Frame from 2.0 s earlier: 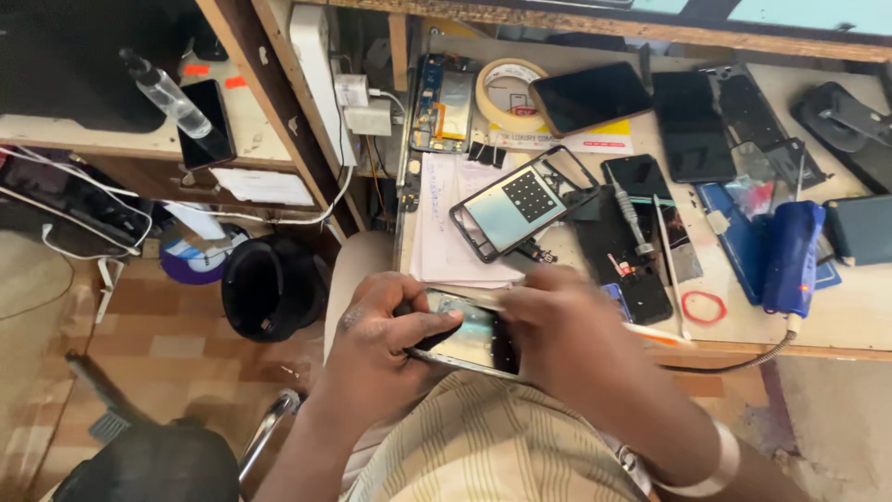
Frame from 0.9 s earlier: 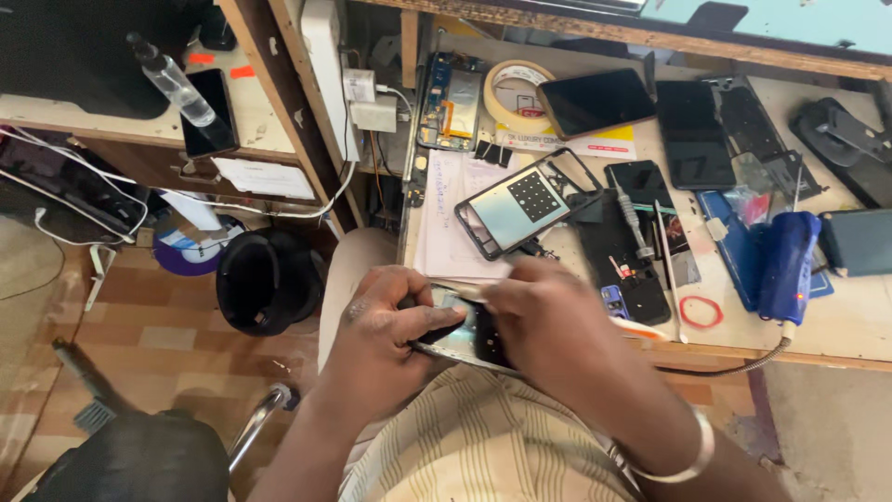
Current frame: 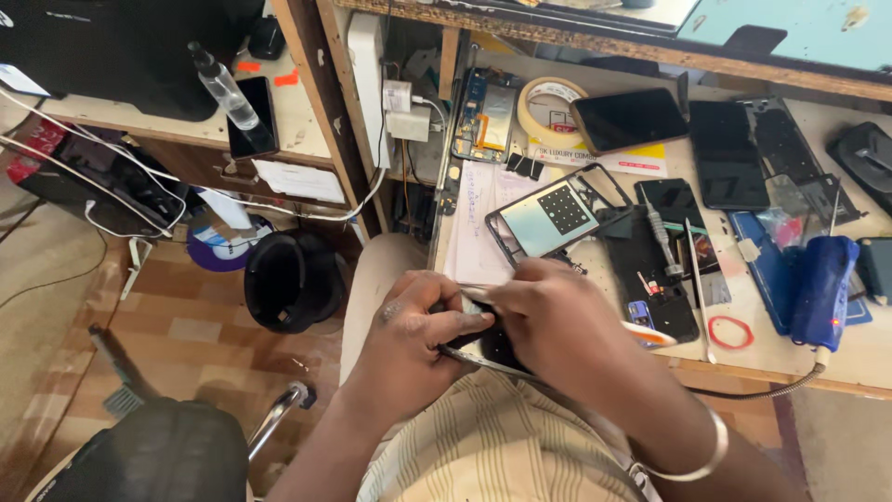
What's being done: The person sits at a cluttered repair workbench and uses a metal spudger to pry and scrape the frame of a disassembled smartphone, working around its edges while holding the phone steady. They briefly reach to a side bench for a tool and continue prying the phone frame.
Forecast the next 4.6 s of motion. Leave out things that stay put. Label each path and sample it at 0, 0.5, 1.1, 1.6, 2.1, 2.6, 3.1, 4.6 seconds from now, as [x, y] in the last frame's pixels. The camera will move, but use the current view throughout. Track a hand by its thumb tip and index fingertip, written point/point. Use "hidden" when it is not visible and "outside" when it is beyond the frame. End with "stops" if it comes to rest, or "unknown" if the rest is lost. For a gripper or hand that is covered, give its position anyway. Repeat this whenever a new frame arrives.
silver phone frame with black dotted panel: [488, 346] [500, 339] [556, 382] [575, 420] [555, 391] [522, 341] [518, 379] [527, 373]
orange and white toothbrush: [631, 330] [656, 340] [747, 412] [690, 418] [694, 419] [647, 403] [543, 305] [572, 311]
left hand: [468, 357]/[488, 319] [474, 362]/[490, 316] [477, 382]/[498, 349] [516, 397]/[533, 373] [497, 369]/[496, 309] [483, 292]/[483, 246] [507, 300]/[526, 289] [504, 297]/[515, 282]
right hand: [518, 316]/[504, 307] [543, 321]/[533, 315] [751, 371]/[728, 343] [691, 382]/[659, 366] [668, 395]/[652, 372] [631, 369]/[608, 354] [563, 314]/[564, 296] [565, 319]/[567, 307]

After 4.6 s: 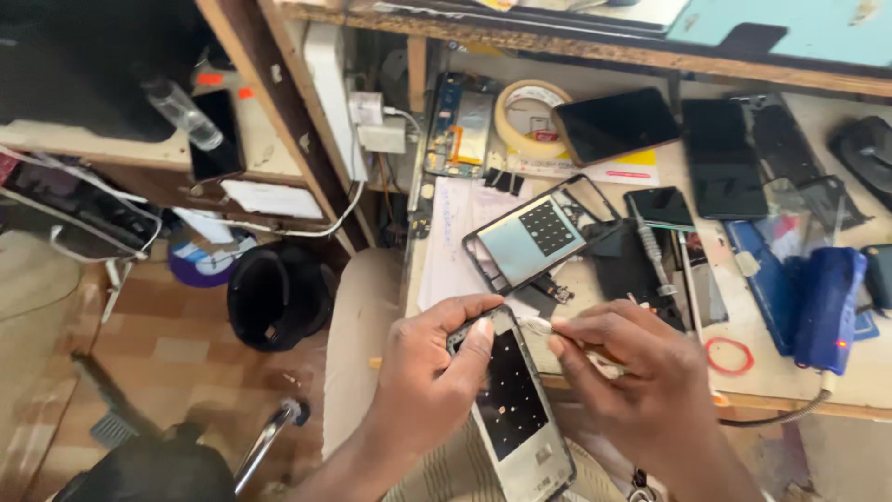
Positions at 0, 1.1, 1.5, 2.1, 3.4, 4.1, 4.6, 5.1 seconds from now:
orange and white toothbrush: [560, 333] [516, 313] [552, 297] [610, 230] stops
metal spudger: [690, 296] [690, 296] [690, 296] [690, 296] [710, 316] [734, 319] [711, 293] [814, 261]
left hand: [485, 325]/[498, 306] [479, 317]/[487, 298] [472, 312]/[484, 287] [480, 319]/[497, 301] [480, 317]/[493, 294] [475, 328]/[489, 301] [475, 327]/[490, 298] [478, 324]/[485, 289]
right hand: [553, 346]/[554, 332] [525, 325]/[532, 314] [569, 306]/[561, 289] [734, 282]/[756, 258] [736, 363]/[742, 332] [733, 352]/[734, 317] [725, 328]/[730, 288] [781, 306]/[774, 294]

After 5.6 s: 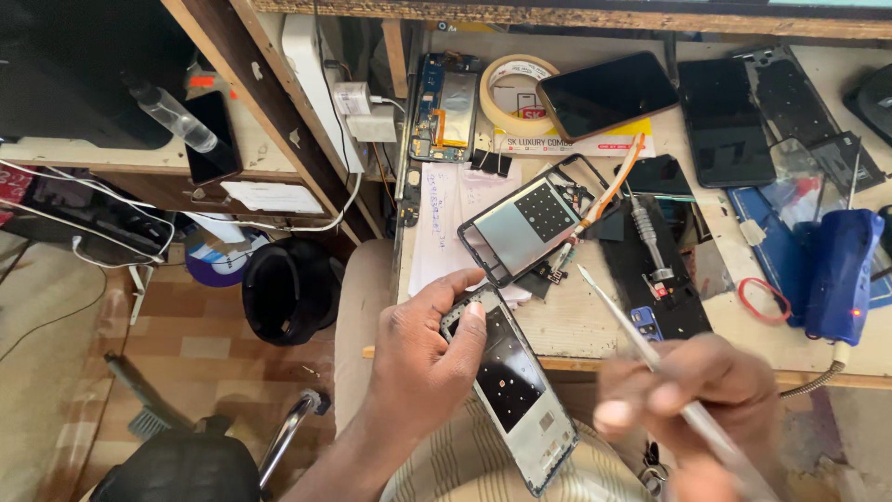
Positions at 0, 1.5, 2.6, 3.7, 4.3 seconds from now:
metal spudger: [669, 381] [549, 389] [552, 377] [560, 385] [558, 386]
right hand: [686, 432]/[654, 384] [526, 367]/[525, 343] [515, 352]/[521, 341] stops

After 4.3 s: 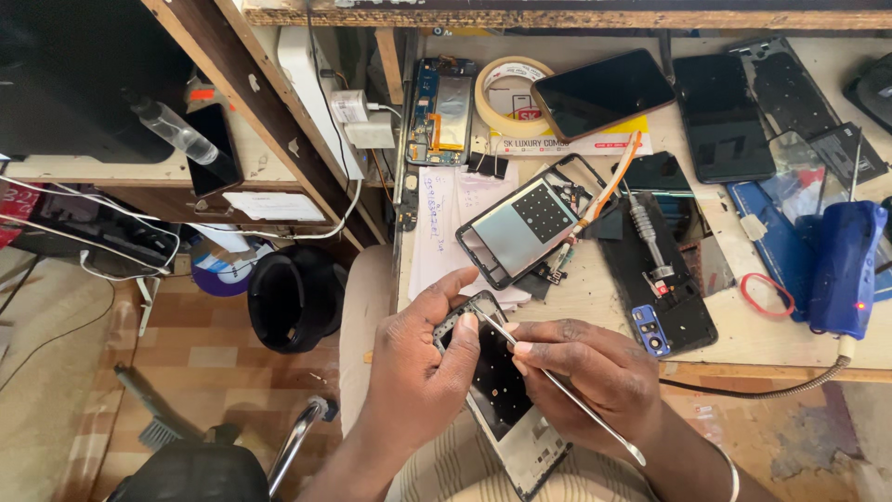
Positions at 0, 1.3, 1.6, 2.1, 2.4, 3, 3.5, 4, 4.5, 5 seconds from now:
metal spudger: [560, 386] [558, 378] [568, 400] [563, 383] [588, 396] [592, 394] [582, 371] [581, 375] [598, 392] [589, 391]
left hand: [466, 321]/[470, 274] [466, 316]/[473, 275] [470, 316]/[476, 276] [467, 318]/[474, 277] [469, 319]/[473, 277] [469, 319]/[481, 289] [467, 319]/[479, 289] [469, 320]/[484, 292] [467, 320]/[476, 288] [467, 318]/[476, 286]
right hand: [519, 358]/[524, 347] [530, 354]/[529, 337] [544, 383]/[544, 361] [525, 358]/[528, 344] [546, 363]/[557, 351] [549, 367]/[551, 350] [544, 352]/[544, 336] [541, 353]/[543, 338] [548, 359]/[556, 343] [540, 361]/[549, 342]

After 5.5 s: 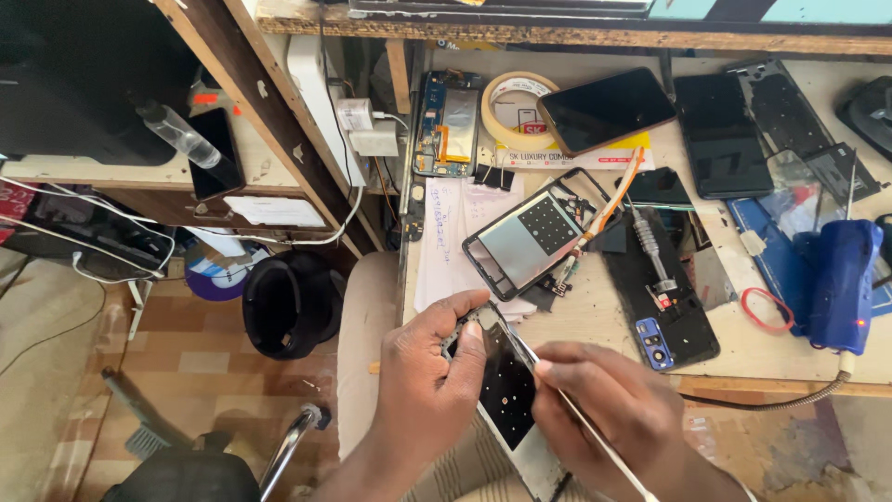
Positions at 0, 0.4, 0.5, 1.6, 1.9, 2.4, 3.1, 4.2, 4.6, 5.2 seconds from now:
silver phone frame with black dotted panel: [510, 404] [506, 406] [511, 406] [512, 405] [511, 408] [509, 402] [481, 343] [513, 376] [509, 387] [512, 392]
metal spudger: [574, 413] [560, 388] [569, 384] [579, 384] [569, 391] [592, 415] [528, 353] [639, 426] [598, 401] [588, 391]
left hand: [473, 328]/[484, 299] [468, 328]/[478, 294] [468, 328]/[477, 291] [469, 331]/[479, 296] [467, 329]/[475, 288] [467, 332]/[476, 304] [454, 309]/[465, 282] [461, 304]/[469, 276] [462, 311]/[471, 281] [466, 314]/[474, 285]
right hand: [539, 382]/[542, 363] [522, 355]/[525, 343] [524, 354]/[528, 344] [525, 352]/[531, 342] [521, 355]/[528, 343] [548, 392]/[553, 376] [517, 350]/[528, 345] [583, 397]/[586, 381] [545, 361]/[547, 346] [544, 357]/[543, 345]

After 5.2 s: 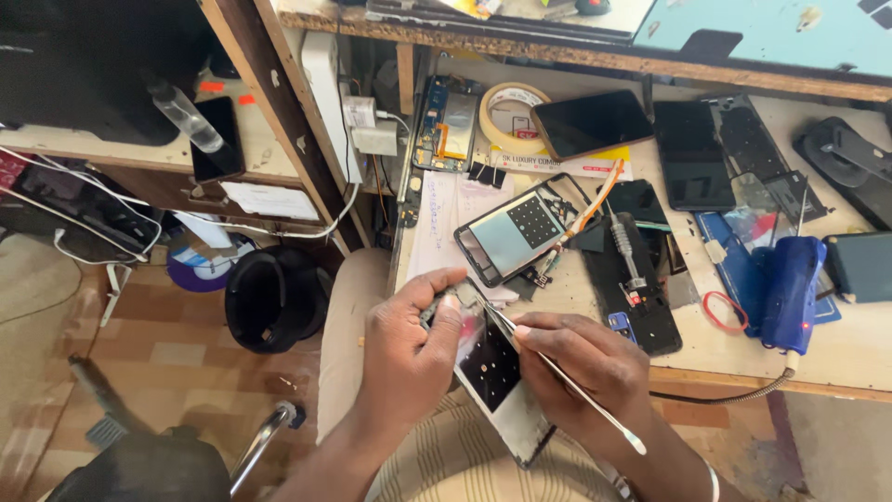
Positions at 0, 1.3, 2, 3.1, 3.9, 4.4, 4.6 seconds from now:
silver phone frame with black dotted panel: [492, 376] [496, 381] [494, 377] [492, 380] [525, 334] [524, 332] [522, 339]
metal spudger: [562, 375] [555, 357] [550, 347] [573, 319] [555, 305] [617, 329] [631, 335]
left hand: [454, 302]/[462, 277] [458, 302]/[470, 280] [454, 302]/[469, 281] [466, 313]/[470, 261] [491, 288]/[490, 230] [468, 280]/[473, 240] [479, 266]/[480, 229]
right hand: [524, 344]/[523, 331] [514, 330]/[517, 319] [511, 324]/[509, 311] [517, 298]/[512, 274] [557, 272]/[527, 252] [556, 303]/[550, 287] [554, 311]/[545, 305]

